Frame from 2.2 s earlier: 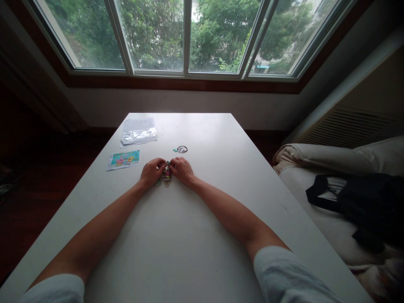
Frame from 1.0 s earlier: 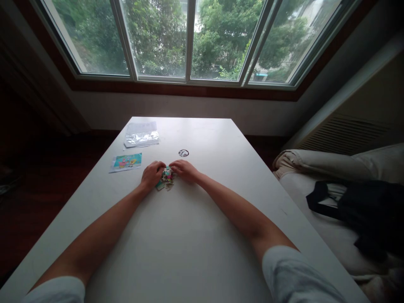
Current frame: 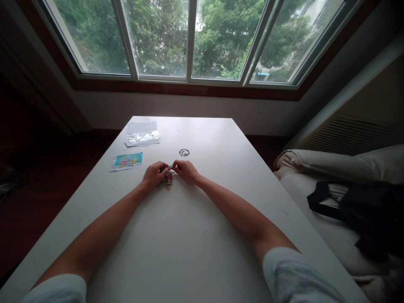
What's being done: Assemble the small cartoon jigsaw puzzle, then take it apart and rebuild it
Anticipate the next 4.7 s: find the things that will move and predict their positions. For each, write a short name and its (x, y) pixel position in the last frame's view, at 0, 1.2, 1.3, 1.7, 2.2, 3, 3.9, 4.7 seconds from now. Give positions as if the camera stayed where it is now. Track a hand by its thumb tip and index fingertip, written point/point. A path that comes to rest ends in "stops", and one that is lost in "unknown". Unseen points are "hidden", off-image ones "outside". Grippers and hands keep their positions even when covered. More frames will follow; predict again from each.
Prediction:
left hand: (169, 169)/(169, 169) (169, 170)/(170, 170) (169, 169)/(169, 170) (166, 167)/(165, 169) (168, 168)/(168, 170) (175, 183)/(171, 176) (172, 176)/(171, 174) (171, 170)/(171, 170)
right hand: (174, 169)/(173, 169) (175, 169)/(172, 166) (176, 168)/(172, 166) (172, 174)/(172, 173) (174, 173)/(173, 176) (177, 183)/(178, 174) (178, 171)/(177, 171) (176, 170)/(177, 171)

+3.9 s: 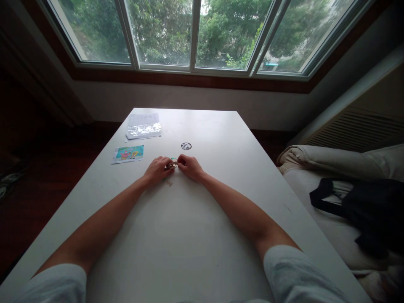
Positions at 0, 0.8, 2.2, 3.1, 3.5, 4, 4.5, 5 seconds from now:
pile of small jigsaw pieces: (172, 167) (171, 170) (169, 172) (170, 171) (166, 172) stops
left hand: (173, 169)/(172, 167) (171, 163)/(172, 163) (171, 164)/(171, 165) (170, 164)/(170, 165) (162, 173)/(164, 165) (162, 167)/(163, 166) (162, 163)/(165, 159) (163, 160)/(164, 158)
right hand: (179, 164)/(178, 164) (177, 163)/(177, 164) (172, 166)/(172, 166) (175, 162)/(174, 162) (170, 171)/(169, 168) (173, 164)/(171, 165) (177, 163)/(172, 161) (167, 173)/(168, 167)

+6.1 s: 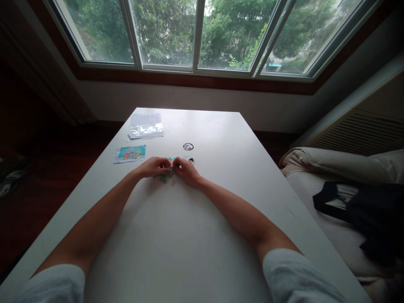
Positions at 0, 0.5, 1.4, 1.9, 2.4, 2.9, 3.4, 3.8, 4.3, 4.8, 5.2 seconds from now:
left hand: (170, 170)/(170, 169) (166, 164)/(170, 165) (169, 167)/(172, 162) (167, 164)/(170, 163) (165, 163)/(170, 161) (165, 163)/(170, 162) (163, 175)/(168, 165) (159, 175)/(165, 169) (163, 167)/(165, 168) (166, 166)/(161, 167) (162, 164)/(164, 164)
right hand: (175, 168)/(175, 167) (176, 167)/(174, 166) (175, 167)/(177, 159) (175, 167)/(175, 166) (180, 163)/(175, 163) (178, 163)/(174, 162) (175, 179)/(178, 167) (174, 172)/(175, 169) (178, 166)/(174, 162) (178, 166)/(173, 164) (180, 169)/(174, 165)

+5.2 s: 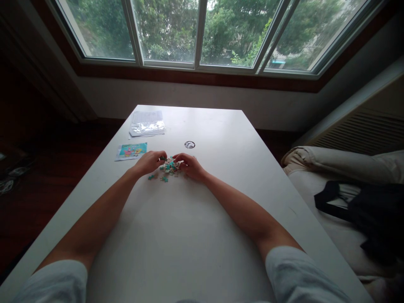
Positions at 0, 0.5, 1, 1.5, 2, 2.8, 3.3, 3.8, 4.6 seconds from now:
left hand: (164, 161)/(166, 161) (163, 161)/(167, 161) (165, 161)/(168, 160) (169, 165)/(169, 166) (174, 163)/(171, 164) (169, 172)/(170, 169) (167, 169)/(170, 168) (167, 166)/(168, 168) (165, 164)/(165, 166)
right hand: (182, 167)/(176, 163) (171, 173)/(167, 168) (172, 166)/(170, 167) (178, 162)/(175, 162) (175, 163)/(174, 159) (176, 172)/(178, 169) (177, 167)/(176, 166) (175, 171)/(175, 169) (172, 173)/(172, 170)

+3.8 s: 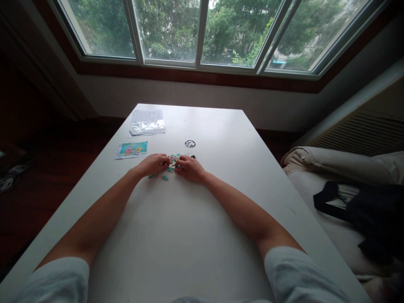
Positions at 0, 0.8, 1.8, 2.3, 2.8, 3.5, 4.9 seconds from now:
left hand: (168, 165)/(168, 167) (166, 163)/(166, 165) (166, 172)/(168, 171) (167, 172)/(168, 171) (168, 167)/(169, 169) (160, 177)/(163, 170) (186, 172)/(186, 162)
right hand: (176, 170)/(176, 168) (173, 172)/(173, 169) (173, 171)/(170, 169) (173, 173)/(173, 169) (177, 166)/(176, 165) (172, 176)/(168, 161) (191, 152)/(190, 153)

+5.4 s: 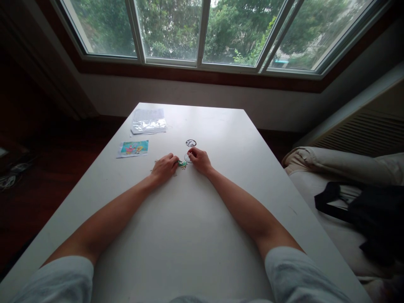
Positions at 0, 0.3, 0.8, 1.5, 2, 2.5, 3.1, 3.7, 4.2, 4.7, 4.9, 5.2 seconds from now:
pile of small jigsaw pieces: (177, 166) (173, 167) (169, 168) stops
left hand: (179, 163)/(179, 163) (173, 155)/(174, 152) (167, 150)/(169, 150) (169, 155)/(171, 152) (165, 157)/(172, 152) (168, 152)/(169, 151) (156, 169)/(159, 159) (160, 165)/(165, 164) (164, 161)/(164, 163) (166, 159)/(161, 163) (163, 158)/(162, 163) (162, 158)/(168, 156)
right hand: (189, 154)/(188, 155) (184, 166)/(183, 162) (178, 168)/(176, 166) (177, 168)/(175, 162) (179, 166)/(175, 164) (179, 166)/(175, 164) (179, 163)/(178, 159) (173, 173)/(170, 164) (177, 166)/(171, 161) (173, 172)/(170, 169) (175, 169)/(172, 169) (179, 162)/(175, 163)

